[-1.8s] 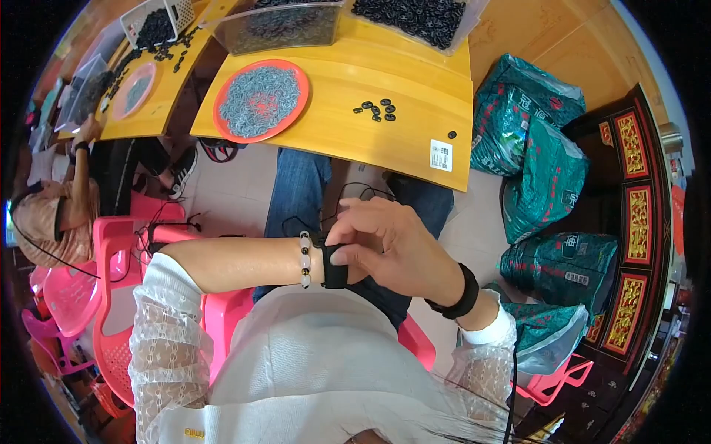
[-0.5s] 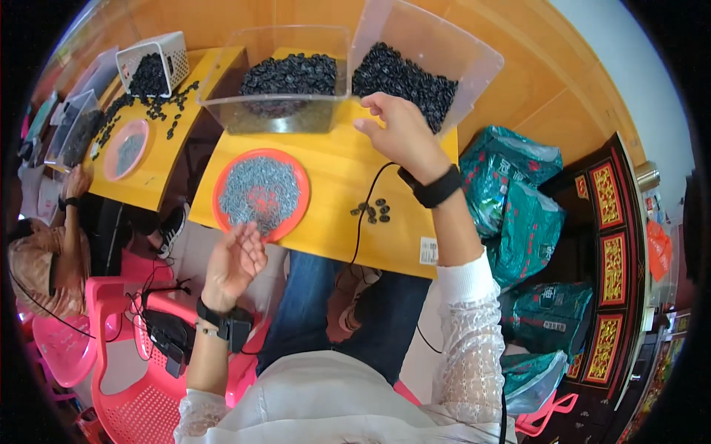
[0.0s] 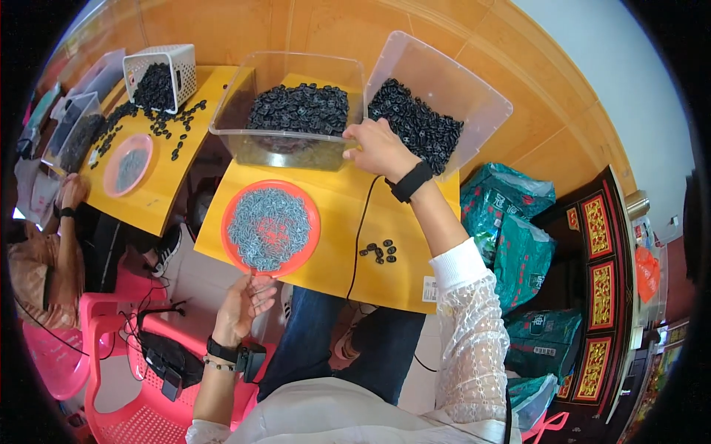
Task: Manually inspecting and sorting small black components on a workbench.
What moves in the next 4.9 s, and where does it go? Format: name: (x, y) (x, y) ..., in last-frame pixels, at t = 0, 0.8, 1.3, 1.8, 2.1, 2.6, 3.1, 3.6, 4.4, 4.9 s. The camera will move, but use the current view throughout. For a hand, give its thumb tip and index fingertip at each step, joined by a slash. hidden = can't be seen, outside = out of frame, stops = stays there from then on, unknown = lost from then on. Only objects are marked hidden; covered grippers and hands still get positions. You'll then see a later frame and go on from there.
handful of black plastic components: hidden hidden hidden hidden hidden (407, 119) (400, 143) (368, 221) (360, 228) (368, 227)
left hand: (247, 273)/(265, 280) (296, 281)/(305, 283) (363, 281)/(366, 253) (367, 277)/(361, 247) (365, 278)/(358, 248) (373, 279)/(363, 247) (373, 276)/(364, 245) (367, 260)/(358, 234) (361, 262)/(356, 239) (356, 263)/(357, 240)
right hand: (348, 157)/(348, 141) (414, 145)/(422, 144) (415, 152)/(438, 140) (412, 146)/(440, 133) (398, 137)/(413, 114) (399, 132)/(403, 114) (396, 151)/(393, 150) (365, 228)/(363, 225) (360, 220)/(359, 218) (361, 219)/(367, 222)

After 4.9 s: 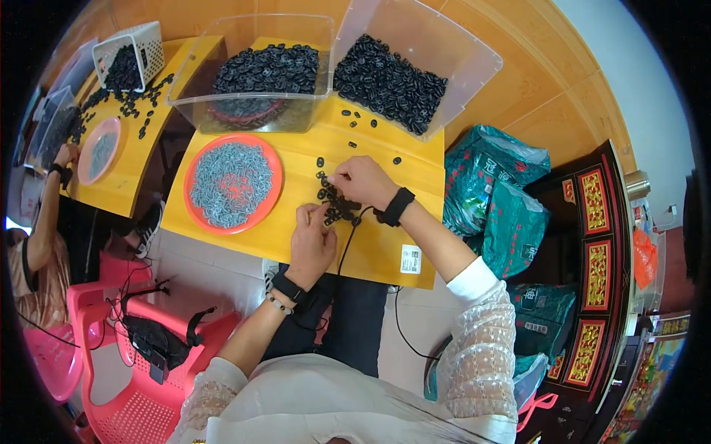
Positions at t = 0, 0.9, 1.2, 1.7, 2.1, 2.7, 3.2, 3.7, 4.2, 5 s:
left hand: (328, 231)/(328, 206) (321, 226)/(319, 213) (322, 224)/(319, 216) (315, 225)/(315, 213) (219, 201)/(208, 199) (213, 201)/(208, 197) (209, 198)/(204, 200) (208, 200)/(203, 193) (212, 201)/(208, 197) (238, 226)/(237, 219)
right hand: (332, 182)/(340, 185) (346, 213)/(342, 212) (341, 214)/(340, 213) (334, 212)/(337, 208) (344, 216)/(344, 210) (351, 233)/(352, 232) (351, 229)/(352, 227) (353, 231)/(354, 228) (359, 225)/(359, 224) (418, 171)/(423, 169)

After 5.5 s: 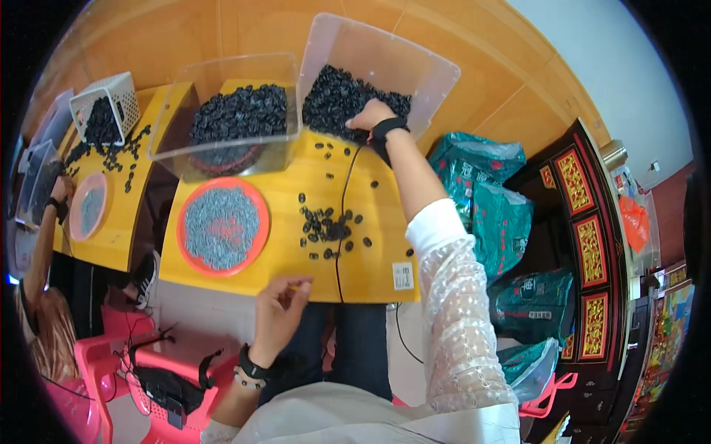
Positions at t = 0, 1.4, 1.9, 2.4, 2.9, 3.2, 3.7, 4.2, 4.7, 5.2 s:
handful of black plastic components: (358, 118) (319, 161) (316, 193) (316, 193) (316, 193) (313, 207) (328, 218) (317, 224) (317, 228) (323, 214)
left hand: (304, 288)/(306, 284) (328, 269)/(307, 233) (321, 266)/(304, 233) (331, 264)/(303, 233) (336, 264)/(302, 235) stops
right hand: (344, 127)/(362, 119) (327, 178)/(333, 175) (329, 153)/(323, 146) (326, 178)/(312, 172) (314, 172)/(299, 159) (317, 199)/(296, 186) (349, 185)/(343, 176) (306, 196)/(291, 188) (323, 211)/(300, 202) (370, 264)/(363, 256)

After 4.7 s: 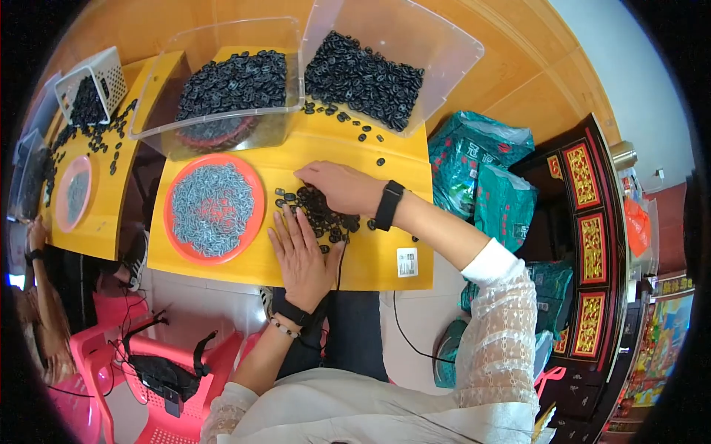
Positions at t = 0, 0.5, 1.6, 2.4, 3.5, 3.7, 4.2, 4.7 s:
handful of black plastic components: (319, 208) (325, 194) stops
left hand: (338, 246)/(297, 213) (321, 253)/(321, 237) (318, 210)/(309, 210) (350, 295)/(351, 292) (365, 315)/(364, 317) (365, 313)/(367, 314) (357, 305)/(358, 309) (360, 311)/(365, 317)
right hand: (325, 190)/(301, 180) (379, 255)/(371, 245) (380, 293)/(381, 290) (368, 317)/(370, 309) (373, 320)/(369, 322) (375, 320)/(371, 326) (379, 312)/(377, 305) (376, 322)/(379, 316)

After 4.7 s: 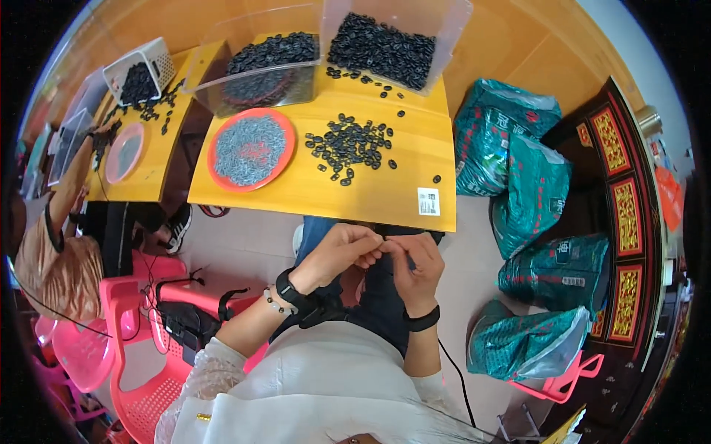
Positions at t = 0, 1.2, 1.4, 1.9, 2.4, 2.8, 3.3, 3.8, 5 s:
small black plastic insert: hidden hidden hidden (366, 202) (374, 210) (380, 216) (389, 224) (391, 226) (387, 232)
left hand: (375, 238)/(382, 246) (250, 176)/(243, 178) (248, 172)/(243, 175) (309, 182)/(313, 186) (370, 218)/(368, 217) (371, 221)/(374, 225) (371, 221)/(373, 220) (379, 231)/(382, 229) (377, 237)/(380, 236)
right hand: (389, 247)/(392, 239) (391, 242)/(392, 236) (389, 239)/(389, 233) (374, 204)/(370, 195) (380, 222)/(377, 216) (382, 228)/(385, 220) (395, 231)/(392, 218) (398, 236)/(397, 224) unknown

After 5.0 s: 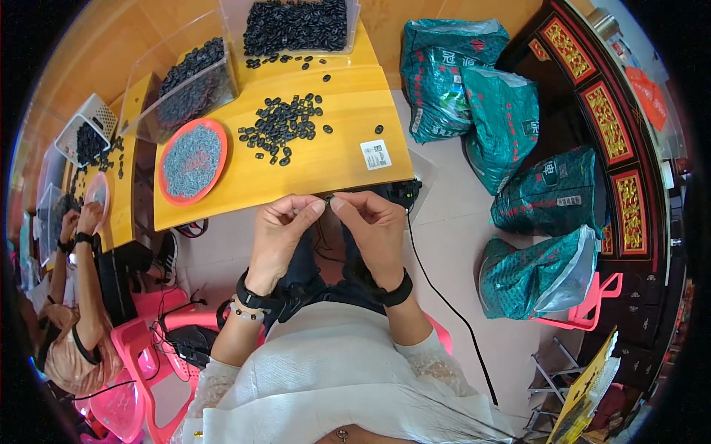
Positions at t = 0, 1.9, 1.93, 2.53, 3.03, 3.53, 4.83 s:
small black plastic insert: (328, 199) (346, 178) (347, 178) (339, 192) (361, 193) (357, 201) (337, 206)
black oval plastic shell: hidden (310, 174) (312, 176) (321, 191) (336, 195) (337, 202) (326, 204)
small metal spring: hidden hidden hidden hidden hidden (351, 205) (332, 211)
left hand: (319, 207)/(322, 205) (302, 172)/(311, 164) (303, 174)/(314, 166) (306, 187)/(325, 184) (325, 196)/(339, 187) (333, 211)/(336, 190) (323, 208)/(328, 188)

